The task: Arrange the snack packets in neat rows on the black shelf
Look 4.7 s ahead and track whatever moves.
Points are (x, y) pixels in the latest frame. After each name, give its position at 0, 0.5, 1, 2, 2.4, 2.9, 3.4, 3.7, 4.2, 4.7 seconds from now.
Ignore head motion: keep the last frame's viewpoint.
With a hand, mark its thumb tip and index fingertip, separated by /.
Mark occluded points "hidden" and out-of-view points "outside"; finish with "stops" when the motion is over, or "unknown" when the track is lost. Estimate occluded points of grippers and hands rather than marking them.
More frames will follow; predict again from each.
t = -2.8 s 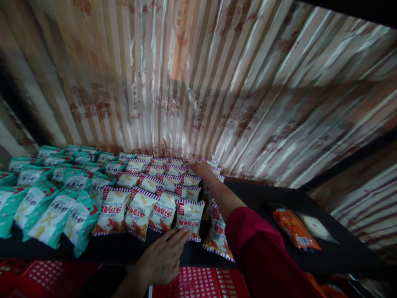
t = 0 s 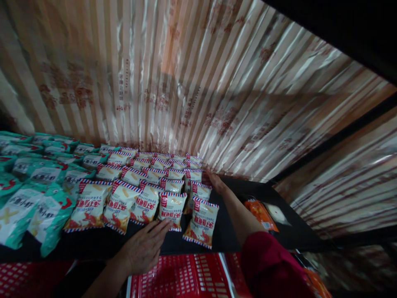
white snack packet with striped edges: (202, 222) (202, 222) (202, 222) (202, 222) (202, 222) (198, 223) (201, 216) (202, 215) (200, 213) (199, 211)
right hand: (207, 168)/(198, 176) (207, 167)/(197, 174) (212, 172)/(203, 183) (204, 192)/(200, 197) (203, 193)/(199, 196) (200, 240)/(217, 220) (200, 230)/(219, 217) (198, 227)/(214, 214) (197, 229)/(212, 215) (194, 225)/(208, 213)

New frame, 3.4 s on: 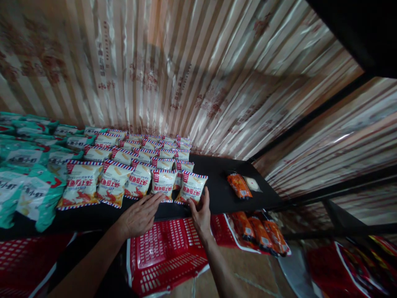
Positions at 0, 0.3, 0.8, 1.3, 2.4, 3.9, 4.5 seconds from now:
white snack packet with striped edges: (191, 189) (192, 188) (190, 187) (189, 186) (188, 186) (186, 184) (185, 183)
right hand: (190, 199)/(206, 188) (189, 197)/(202, 186) (187, 198)/(201, 187) (185, 196)/(197, 186) (186, 195)/(199, 185) (183, 187)/(189, 179) (183, 186)/(195, 177)

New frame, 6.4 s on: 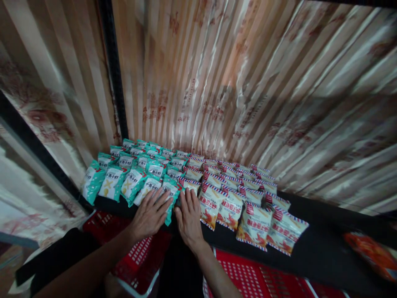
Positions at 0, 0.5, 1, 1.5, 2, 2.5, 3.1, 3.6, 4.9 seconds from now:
left hand: (166, 214)/(174, 200) (169, 213)/(176, 198) (168, 210)/(174, 195) (162, 205)/(167, 188) (157, 202)/(162, 185) (164, 207)/(170, 192) (171, 210)/(177, 197) (153, 201)/(156, 185) (126, 190)/(127, 175)
right hand: (178, 210)/(181, 194) (176, 206)/(181, 191) (177, 206)/(180, 191) (176, 206)/(180, 191) (174, 197)/(185, 183) (175, 196)/(185, 183) (179, 199)/(185, 185) (170, 196)/(175, 182) (130, 193)/(124, 181)

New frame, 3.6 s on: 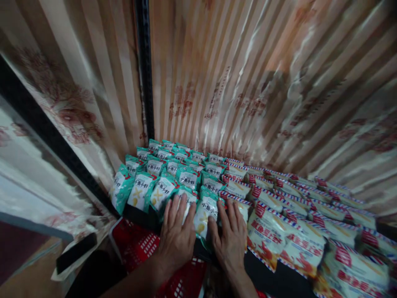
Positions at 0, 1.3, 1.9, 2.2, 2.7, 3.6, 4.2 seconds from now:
left hand: (191, 225)/(195, 204) (156, 203)/(157, 185) (157, 203)/(157, 185) (151, 202)/(147, 183) (153, 201)/(147, 182) (131, 188)/(117, 172) (138, 189)/(124, 173)
right hand: (212, 218)/(219, 201) (162, 209)/(155, 194) (160, 203)/(156, 187) (157, 204)/(154, 188) (157, 205)/(149, 188) (151, 207)/(151, 190) (156, 205)/(151, 189)

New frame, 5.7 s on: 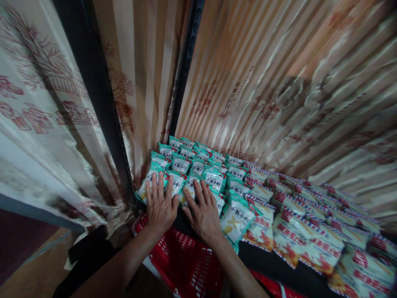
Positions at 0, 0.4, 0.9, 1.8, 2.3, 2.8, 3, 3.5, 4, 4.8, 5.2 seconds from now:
left hand: (176, 195)/(172, 177) (176, 195)/(173, 177) (177, 195)/(176, 179) (207, 230)/(212, 214) (221, 246)/(233, 226) (212, 233)/(225, 220) (212, 232)/(225, 218) (234, 250)/(240, 241) (240, 246)/(249, 230) (256, 255)/(263, 242) (256, 256)/(262, 242)
right hand: (185, 206)/(184, 189) (184, 207)/(184, 190) (185, 208)/(184, 190) (228, 213)/(228, 198) (262, 232)/(256, 217) (251, 220)/(244, 208) (248, 214)/(241, 204) (254, 217)/(244, 206) (266, 221)/(265, 205) (316, 238)/(320, 223) (297, 231)/(297, 216)

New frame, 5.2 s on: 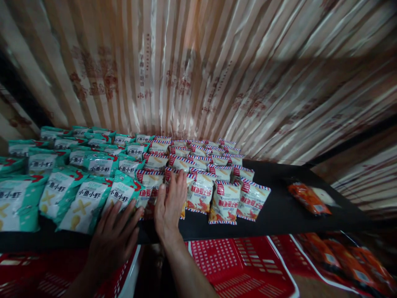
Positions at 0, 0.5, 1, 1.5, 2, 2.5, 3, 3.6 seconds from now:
left hand: (138, 227)/(143, 210) (133, 263)/(144, 257) unknown
right hand: (164, 186)/(172, 172) (153, 200)/(153, 180) (182, 278)/(168, 267) outside outside outside outside outside

